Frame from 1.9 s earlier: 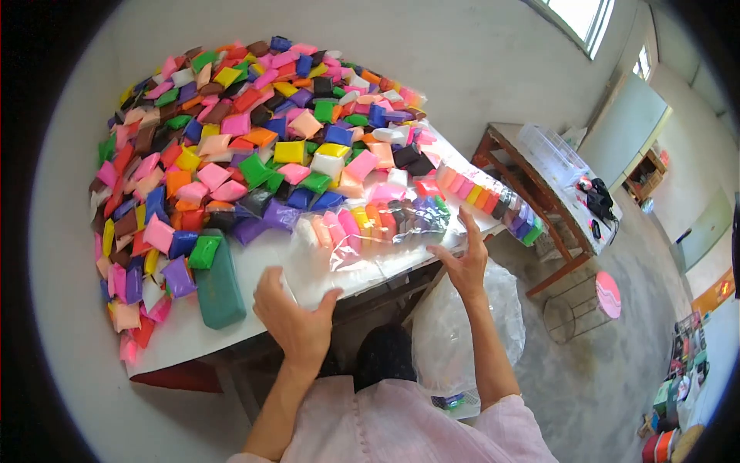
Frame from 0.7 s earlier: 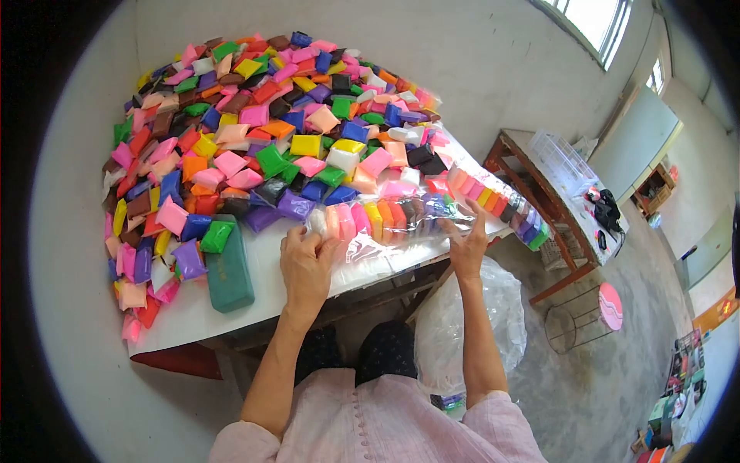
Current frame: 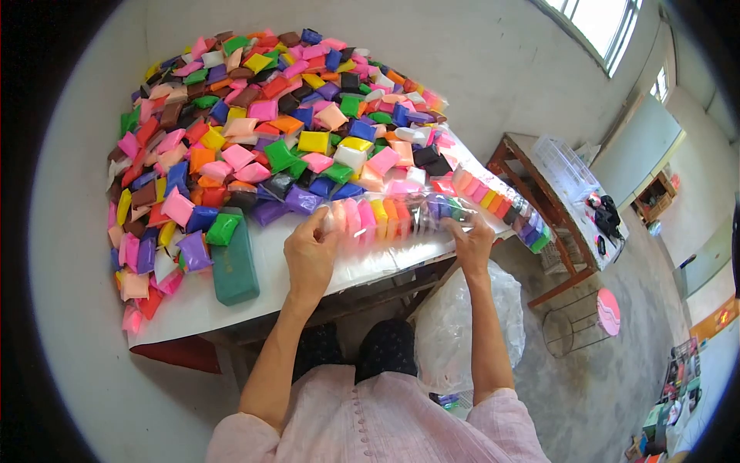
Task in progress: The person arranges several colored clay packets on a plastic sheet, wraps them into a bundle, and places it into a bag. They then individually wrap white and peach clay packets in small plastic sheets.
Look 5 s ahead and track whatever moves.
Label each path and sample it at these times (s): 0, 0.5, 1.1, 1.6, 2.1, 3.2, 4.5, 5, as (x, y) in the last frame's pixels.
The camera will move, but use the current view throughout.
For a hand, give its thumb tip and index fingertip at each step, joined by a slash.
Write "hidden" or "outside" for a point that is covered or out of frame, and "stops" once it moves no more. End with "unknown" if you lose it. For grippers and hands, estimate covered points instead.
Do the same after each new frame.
row of colored clay packets in clear plastic wrap: (394, 218) (392, 224) (392, 225) (390, 221) (388, 222) (378, 219) (385, 216) (384, 217)
left hand: (338, 232)/(325, 207) (336, 231)/(319, 214) (346, 249)/(320, 209) (347, 235)/(328, 215) (345, 218)/(324, 220) (326, 207)/(300, 232) (410, 234)/(410, 191) (415, 243)/(417, 200)
right hand: (446, 220)/(457, 209) (445, 217)/(451, 203) (416, 239)/(453, 191) (415, 222)/(446, 202) (412, 213)/(442, 195) (405, 198)/(437, 207) (440, 236)/(434, 204) (437, 235)/(432, 211)

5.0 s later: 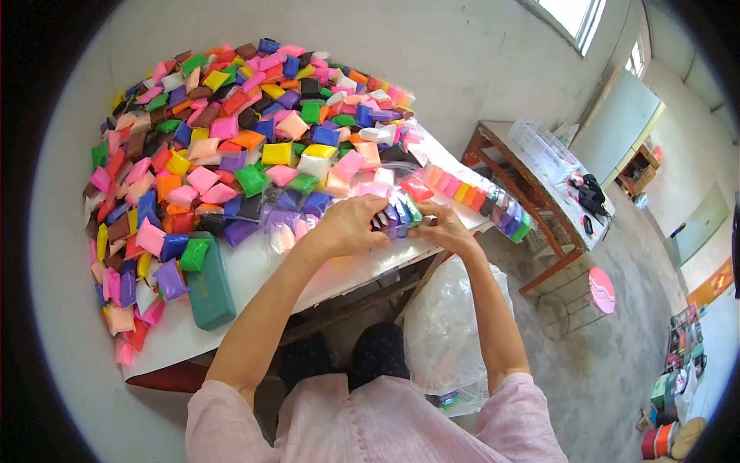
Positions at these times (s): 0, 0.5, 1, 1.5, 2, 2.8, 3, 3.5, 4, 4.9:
row of colored clay packets in clear plastic wrap: (351, 225) (347, 225) (349, 228) (346, 228) (338, 235) (347, 230) (347, 229) (352, 233) stops
left hand: (385, 248)/(384, 202) (397, 237)/(400, 192) (408, 236)/(416, 203) (410, 241)/(416, 207) (274, 285)/(247, 256) (284, 261)/(272, 254) (286, 263)/(272, 251) (348, 260)/(341, 206) (346, 255)/(340, 221) (348, 255)/(340, 215)
right hand: (410, 236)/(403, 212) (428, 212)/(423, 200) (420, 199)/(422, 205) (423, 197)/(424, 205) (352, 245)/(354, 202) (330, 256)/(316, 214) (333, 259)/(314, 211) (383, 253)/(365, 195) (376, 249)/(361, 210) (391, 254)/(380, 205)

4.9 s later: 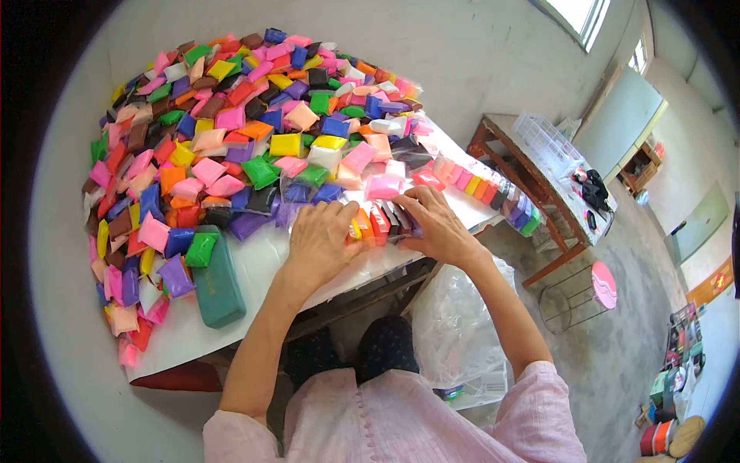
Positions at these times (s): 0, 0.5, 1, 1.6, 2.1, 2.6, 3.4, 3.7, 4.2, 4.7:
left hand: (363, 248)/(354, 208) (370, 246)/(370, 201) (369, 245)/(368, 206) (372, 230)/(373, 206) (367, 231)/(359, 211) (366, 227)/(357, 213) (336, 249)/(331, 210) (350, 233)/(363, 207) (346, 241)/(352, 237) (350, 244)/(351, 235)
right hand: (405, 248)/(395, 197) (413, 235)/(401, 198) (415, 223)/(398, 179) (379, 175)/(379, 171) (391, 200)/(388, 195) (389, 227)/(389, 216) (391, 226)/(390, 223) (390, 225)/(390, 221) (390, 230)/(391, 224) (391, 236)/(386, 228)

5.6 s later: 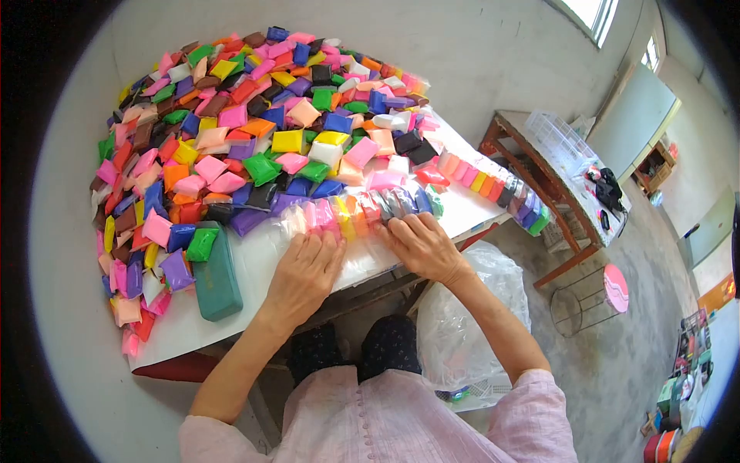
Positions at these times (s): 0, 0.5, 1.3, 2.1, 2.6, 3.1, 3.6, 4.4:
left hand: (334, 266)/(339, 237) (359, 268)/(352, 241) (399, 221)/(413, 179) (397, 222)/(418, 176) (389, 220)/(415, 169) (384, 219)/(400, 165) (383, 221)/(396, 162) (284, 262)/(252, 233)
right hand: (396, 242)/(382, 225) (397, 243)/(383, 225) (443, 208)/(449, 200) (446, 205)/(448, 208) (431, 203)/(449, 205) (430, 210)/(427, 160) (420, 218)/(418, 157) (313, 257)/(313, 243)

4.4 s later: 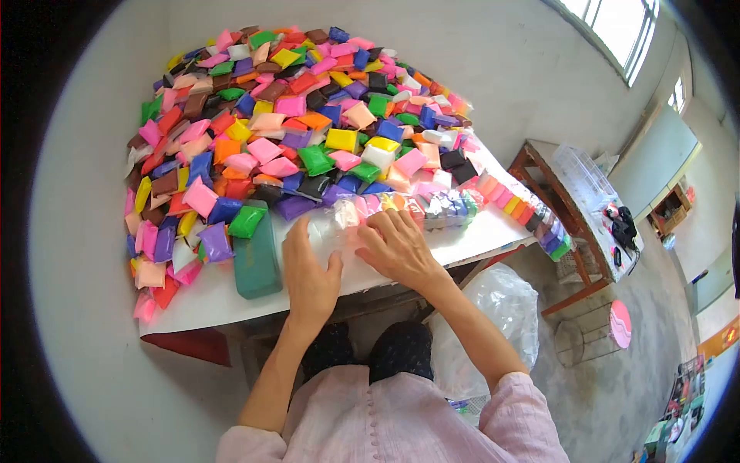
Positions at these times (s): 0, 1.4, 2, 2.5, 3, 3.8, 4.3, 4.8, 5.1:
row of colored clay packets in clear plastic wrap: (404, 213) (400, 211) (401, 209) (401, 211) (403, 213) (407, 236) stops
left hand: (333, 251)/(307, 218) (349, 229)/(334, 206) (346, 235)/(334, 218) (342, 236)/(332, 220) (360, 230)/(359, 176) (341, 264)/(341, 218) (340, 252)/(321, 213) (368, 255)/(378, 215) (360, 256)/(378, 217)
right hand: (363, 251)/(367, 237) (363, 248)/(358, 239) (371, 252)/(362, 238) (393, 231)/(389, 188) (407, 228)/(406, 181) (467, 259)/(468, 215) (465, 226)/(470, 201) (437, 252)/(436, 223) (442, 256)/(450, 226)

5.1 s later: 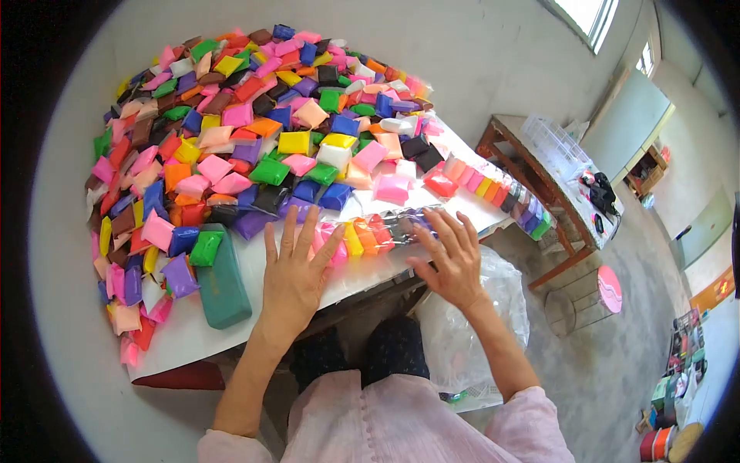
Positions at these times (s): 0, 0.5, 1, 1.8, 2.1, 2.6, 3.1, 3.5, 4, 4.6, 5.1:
row of colored clay packets in clear plastic wrap: (368, 237) (367, 239) (373, 238) (367, 236) (361, 244) (353, 252) (351, 247) (362, 243) (368, 242) (562, 371) (482, 420)
left hand: (326, 268)/(337, 225) (333, 280)/(340, 238) (332, 289)/(342, 245) (353, 290)/(345, 242) (336, 315)/(330, 262) (325, 331)/(310, 282) (314, 286)/(299, 238) (312, 281)/(297, 234) (316, 267)/(308, 223) (448, 390)/(465, 366) (457, 318)/(453, 319)
right hand: (414, 256)/(417, 224) (424, 265)/(418, 243) (403, 268)/(402, 235) (345, 278)/(343, 240) (420, 273)/(420, 243) (376, 262)/(360, 206) (385, 276)/(371, 207) (406, 268)/(408, 192) (363, 265)/(362, 224) (564, 395)/(576, 379) (482, 433)/(490, 432)

